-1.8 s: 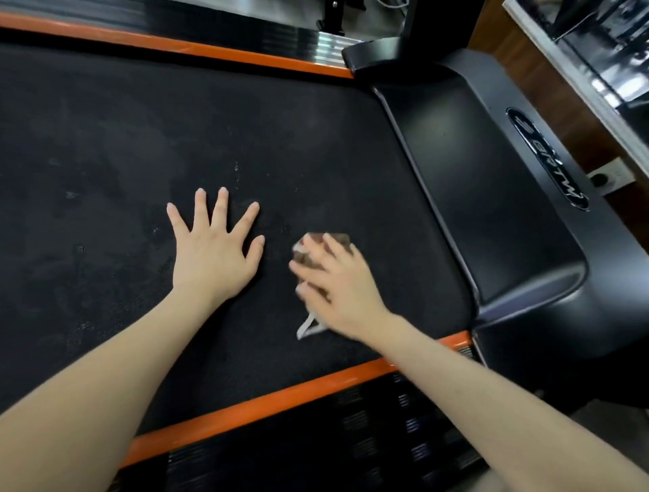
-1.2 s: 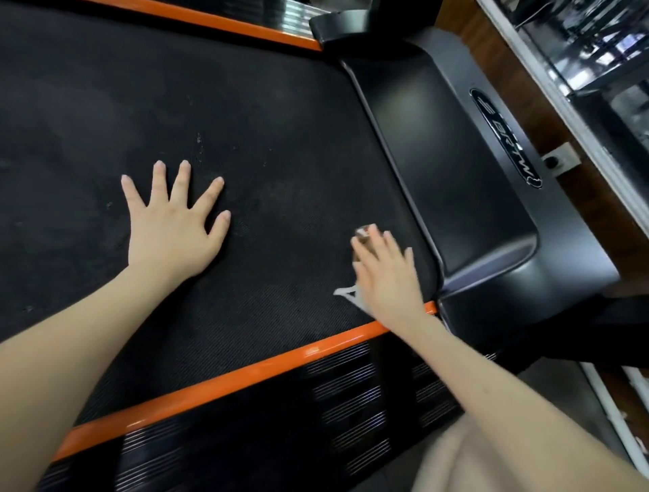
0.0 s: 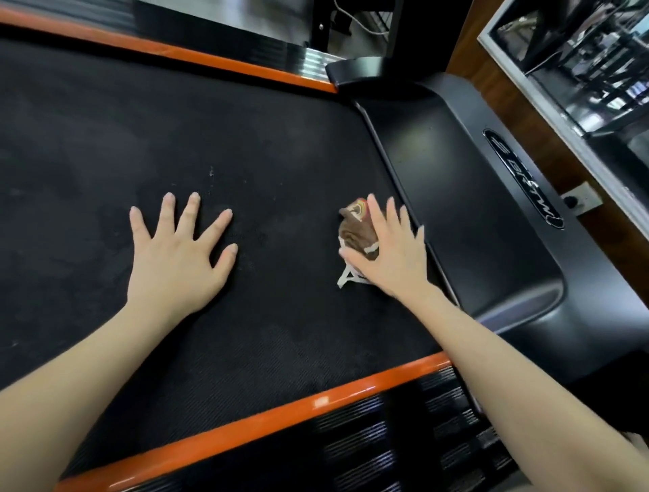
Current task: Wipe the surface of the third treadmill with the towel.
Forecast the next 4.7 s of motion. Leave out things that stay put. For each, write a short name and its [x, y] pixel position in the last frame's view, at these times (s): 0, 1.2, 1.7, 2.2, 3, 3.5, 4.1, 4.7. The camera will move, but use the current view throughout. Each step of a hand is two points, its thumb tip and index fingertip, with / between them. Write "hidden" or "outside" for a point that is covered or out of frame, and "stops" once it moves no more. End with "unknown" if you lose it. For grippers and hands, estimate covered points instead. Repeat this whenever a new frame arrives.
brown towel with white trim: [359, 235] [276, 104] [273, 99] [274, 255] [258, 241] [216, 308] [202, 360] [183, 349]
left hand: [235, 245]/[224, 212] [213, 172]/[204, 140] [212, 172]/[203, 139] [213, 173]/[203, 141] [149, 234]/[141, 193] [152, 235]/[141, 195] [130, 231]/[136, 197] [135, 233]/[140, 199]
right hand: [343, 244]/[368, 197] [270, 98]/[274, 89] [273, 93]/[274, 85] [276, 283]/[264, 267] [243, 271]/[243, 243] [222, 337]/[200, 317] [237, 387]/[192, 386] [173, 408]/[148, 362]

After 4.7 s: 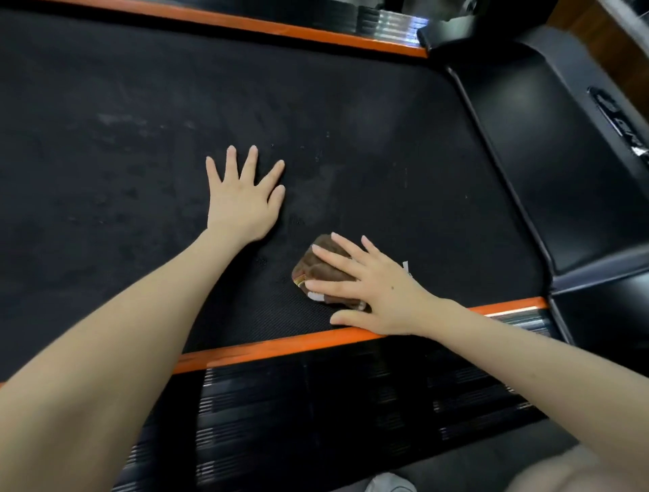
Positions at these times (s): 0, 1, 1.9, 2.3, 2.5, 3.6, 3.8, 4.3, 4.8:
brown towel with white trim: [329, 271] [285, 186] [300, 192] [295, 207] [311, 184] [335, 142] [333, 119] [313, 90] [316, 255]
left hand: [282, 186]/[280, 160] [241, 150]/[233, 126] [241, 149]/[234, 122] [239, 149]/[234, 123] [238, 149]/[233, 123] [238, 147]/[232, 127] [238, 149]/[233, 130] [239, 148]/[233, 128] [239, 150]/[233, 124]
right hand: [325, 311]/[304, 278] [285, 200]/[268, 196] [338, 156]/[323, 130] [238, 229]/[244, 192] [275, 178]/[269, 164] [303, 136]/[329, 95] [308, 105]/[316, 84] [293, 80]/[287, 65] [316, 284]/[285, 251]

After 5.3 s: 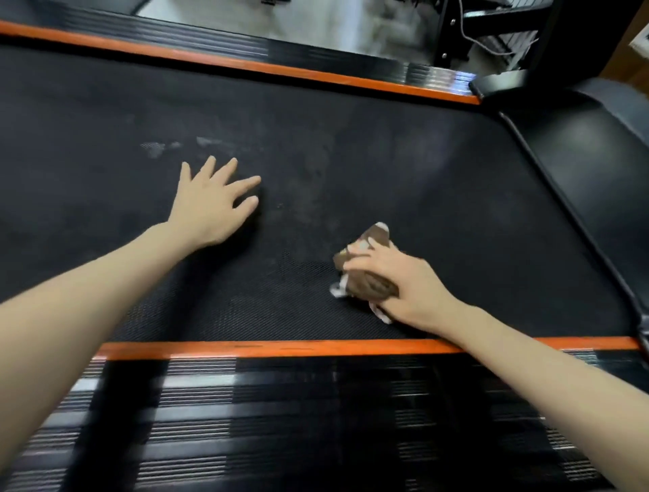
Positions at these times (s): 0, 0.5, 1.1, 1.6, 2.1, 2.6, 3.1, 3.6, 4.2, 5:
brown towel with white trim: [368, 272] [231, 251] [307, 232] [325, 144] [303, 154] [284, 115] [325, 109] [309, 103] [321, 166] [314, 151]
left hand: [255, 194]/[257, 173] [153, 216]/[157, 199] [220, 164]/[224, 145] [230, 145]/[233, 126] [231, 147]/[234, 132] [229, 145]/[233, 131] [232, 153]/[234, 139] [231, 150]/[234, 138] [232, 151]/[234, 131] [231, 148]/[233, 132]
right hand: [364, 287]/[342, 263] [203, 293]/[185, 249] [296, 247]/[278, 222] [306, 132]/[308, 119] [283, 159]/[281, 142] [269, 120]/[264, 99] [296, 100]/[302, 88] [293, 105]/[287, 96] [308, 172]/[298, 167] [297, 159]/[290, 153]

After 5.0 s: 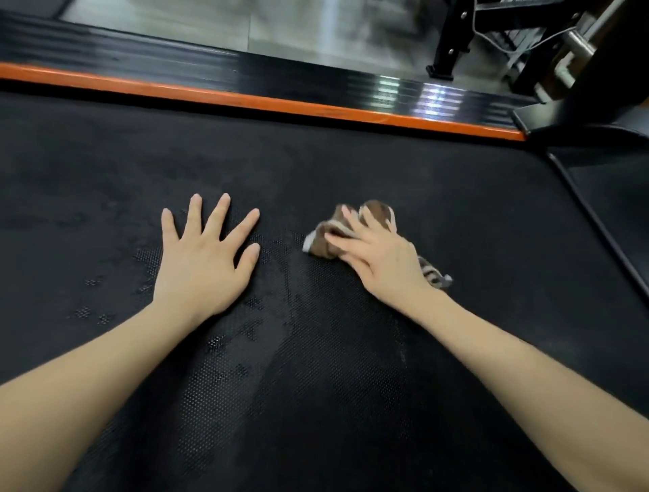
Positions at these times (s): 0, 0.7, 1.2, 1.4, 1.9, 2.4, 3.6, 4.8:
brown towel with white trim: [360, 235] [393, 273] [390, 356] [454, 396] [463, 480] [408, 466] [217, 407] [191, 360]
left hand: [256, 243]/[251, 208] [255, 241]/[251, 207] [255, 251]/[248, 215] [264, 348]/[263, 298] [254, 379]/[256, 324] [264, 395]/[258, 321] [134, 296]/[146, 251] [129, 222]/[130, 182]
right hand: [340, 247]/[327, 234] [374, 286]/[361, 266] [358, 371]/[345, 345] [436, 416]/[416, 381] outside/[427, 486] outside/[335, 479] [196, 440]/[190, 406] [183, 391]/[154, 367]

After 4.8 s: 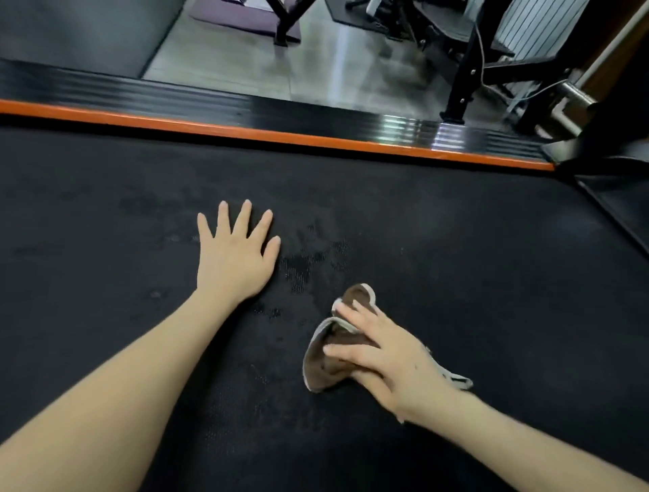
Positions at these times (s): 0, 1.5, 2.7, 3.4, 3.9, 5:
brown towel with white trim: [350, 343] [323, 231] [352, 356] [376, 266] [302, 305] [308, 380]
left hand: [276, 236]/[268, 207] [270, 228]/[261, 204] [221, 256]/[211, 231] [226, 256]/[212, 233] [209, 242]/[212, 226] [215, 250]/[213, 225]
right hand: [346, 370]/[322, 349] [314, 247]/[307, 236] [274, 357]/[282, 320] [344, 273]/[353, 244] [273, 343]/[269, 329] [293, 393]/[253, 388]

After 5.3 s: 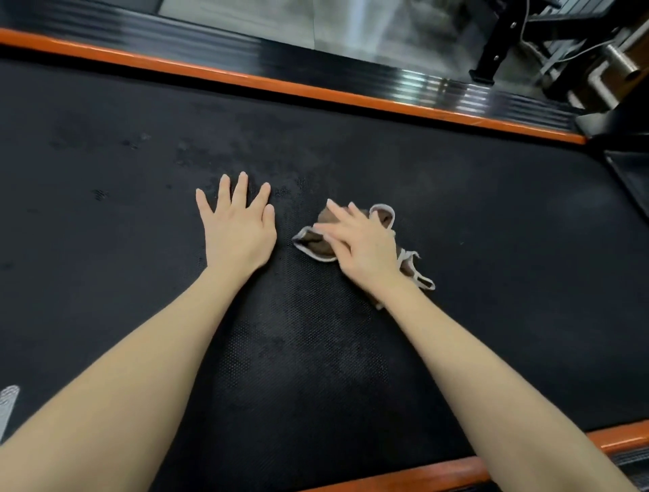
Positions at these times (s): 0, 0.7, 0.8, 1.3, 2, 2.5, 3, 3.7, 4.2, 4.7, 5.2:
brown towel with white trim: [353, 237] [330, 274] [326, 259] [338, 134] [327, 221] [359, 370] [375, 372] [469, 376] [361, 382] [301, 252] [291, 245]
left hand: [266, 205]/[262, 182] [271, 208]/[266, 181] [268, 202]/[265, 175] [259, 191]/[255, 159] [246, 182]/[251, 160] [314, 256]/[300, 251] [352, 306]/[338, 309] [330, 366]/[297, 304] [194, 216]/[224, 198] [184, 204]/[182, 176] [185, 209]/[181, 177]
right hand: [325, 229]/[315, 225] [300, 290]/[305, 261] [301, 271]/[295, 243] [316, 122]/[317, 107] [311, 235]/[299, 222] [396, 340]/[392, 276] [419, 310]/[438, 309] [526, 344]/[517, 321] [317, 339]/[301, 275] [261, 234]/[263, 211] [279, 237]/[282, 216]

